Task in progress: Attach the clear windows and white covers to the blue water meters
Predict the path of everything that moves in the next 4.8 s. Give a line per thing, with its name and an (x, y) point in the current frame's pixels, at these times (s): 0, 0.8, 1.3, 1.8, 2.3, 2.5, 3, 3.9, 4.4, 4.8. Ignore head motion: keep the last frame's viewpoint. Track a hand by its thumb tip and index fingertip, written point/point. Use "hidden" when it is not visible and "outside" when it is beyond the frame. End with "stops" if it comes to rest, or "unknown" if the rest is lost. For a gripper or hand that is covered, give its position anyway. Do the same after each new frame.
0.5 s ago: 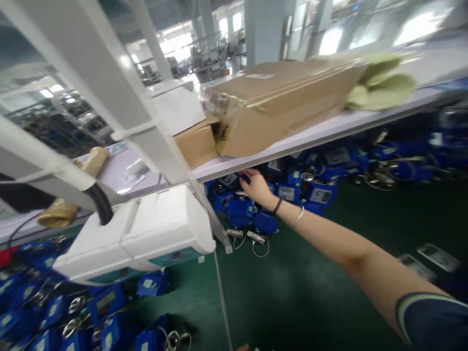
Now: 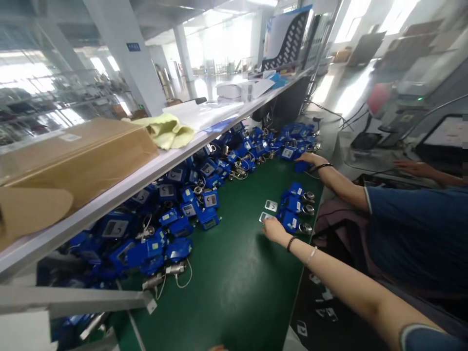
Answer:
blue water meter: (290, 222) (290, 222) (290, 222) (290, 222) (282, 231) (265, 278) outside stops
white cover label with window: (271, 206) (294, 191) (311, 215) (290, 225) (251, 268) (235, 294) outside outside outside outside
right hand: (260, 229)/(261, 225) (293, 177)/(289, 172) (309, 195)/(310, 201) (285, 205)/(284, 205) (286, 234)/(278, 228) (273, 284)/(261, 275) outside unknown

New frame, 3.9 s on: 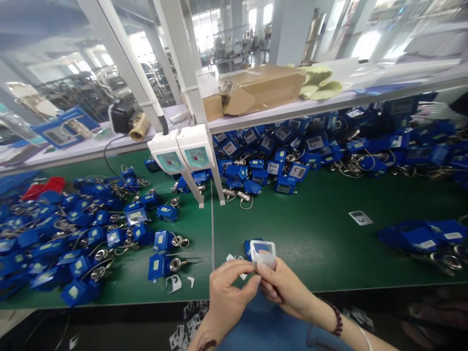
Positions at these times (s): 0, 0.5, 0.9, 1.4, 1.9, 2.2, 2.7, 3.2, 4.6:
blue water meter: (252, 250) (252, 250) (252, 250) (252, 250) (252, 250) (252, 250) (259, 247) (261, 251) (243, 268)
white cover label with window: (263, 254) (243, 253) (237, 254) (238, 264) (253, 259) (260, 257) (304, 235) (267, 208) (248, 274)
white backing paper: hidden hidden (243, 259) (212, 313) hidden hidden hidden hidden hidden
left hand: (254, 273)/(258, 273) (240, 269)/(247, 276) (239, 277)/(246, 282) (204, 326)/(204, 321) (238, 261)/(239, 280) (255, 257)/(253, 266) (258, 238)/(253, 238) (261, 280)/(233, 228) (242, 294)/(225, 265)
right hand: (257, 264)/(262, 276) (253, 272)/(251, 249) (248, 251)/(244, 261) (243, 260)/(237, 266) (256, 272)/(254, 275) (265, 261)/(264, 252) (293, 232)/(293, 224) (273, 242)/(269, 218) (260, 258)/(255, 257)

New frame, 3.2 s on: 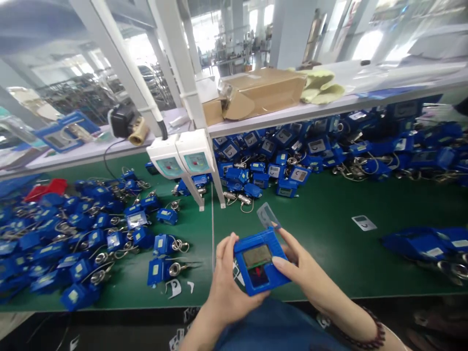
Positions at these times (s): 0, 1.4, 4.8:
blue water meter: (261, 261) (241, 283) hidden
white cover label with window: (268, 216) (248, 290) hidden
white cover label with window: (363, 222) (363, 222) (334, 209)
left hand: (262, 292)/(233, 238) (241, 310)/(224, 280) (314, 212)/(307, 218)
right hand: (274, 254)/(270, 226) (260, 273)/(255, 271) (332, 202)/(332, 202)

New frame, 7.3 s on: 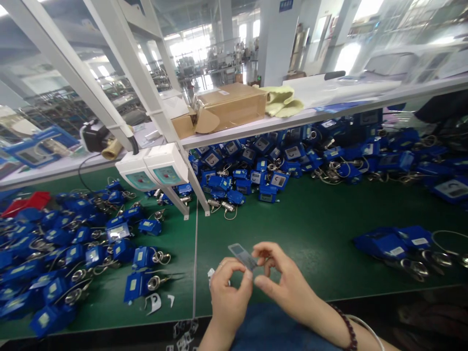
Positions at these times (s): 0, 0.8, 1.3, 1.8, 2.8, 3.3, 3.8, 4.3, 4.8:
blue water meter: (382, 245) (382, 245) (382, 245) (382, 245) (382, 245) (382, 245) (374, 242) (330, 247) (220, 258)
white cover label with window: (243, 257) (243, 273) (232, 272) (229, 268) (316, 242) (467, 281) outside (335, 206) (247, 208)
white backing paper: hidden (241, 278) (230, 277) (230, 278) hidden hidden hidden hidden hidden
left hand: (245, 270)/(247, 278) (239, 280)/(243, 288) (227, 271)/(228, 275) (227, 264)/(223, 271) (309, 245)/(305, 254) (343, 221)/(345, 221) (377, 231)/(381, 240) (332, 228)/(319, 220) (213, 275)/(199, 233)
right hand: (253, 271)/(253, 250) (248, 268)/(248, 284) (244, 283)/(235, 284) (248, 273)/(241, 277) (346, 248)/(327, 244) outside outside (358, 229)/(333, 220) (228, 250)/(247, 222)

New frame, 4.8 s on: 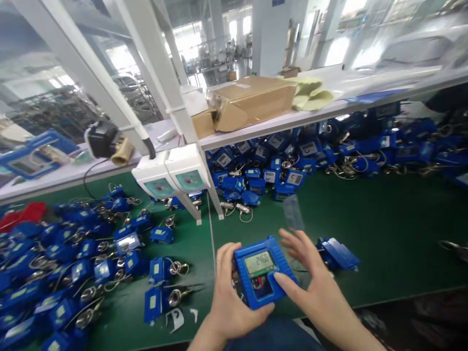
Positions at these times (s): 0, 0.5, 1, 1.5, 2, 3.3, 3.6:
blue water meter: (263, 272) (239, 295) (254, 324) (266, 343) (258, 339) (251, 314) (242, 282)
white cover label with window: (293, 214) outside (240, 224) (319, 199) hidden (261, 337) (246, 289)
left hand: (266, 297)/(239, 246) (239, 340)/(198, 279) outside/(209, 323) outside/(214, 308) outside/(213, 323) (253, 346)/(238, 337) (247, 305)/(234, 286)
right hand: (281, 266)/(292, 230) outside outside/(245, 245) (318, 247)/(310, 219) unknown

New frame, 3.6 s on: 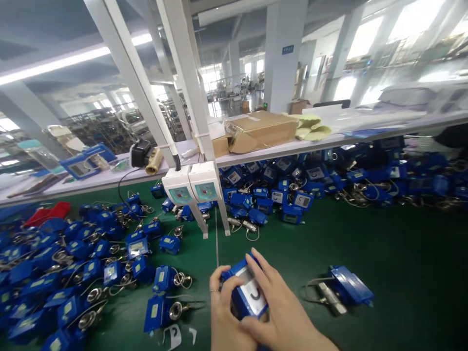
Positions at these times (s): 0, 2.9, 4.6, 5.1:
blue water meter with steel pipe: (350, 286) (346, 267) (144, 200) hidden
left hand: (250, 307)/(240, 285) (277, 271)/(273, 272) (150, 206)/(155, 207) (182, 187)/(185, 187)
right hand: (252, 309)/(251, 251) (350, 285)/(348, 264) unknown

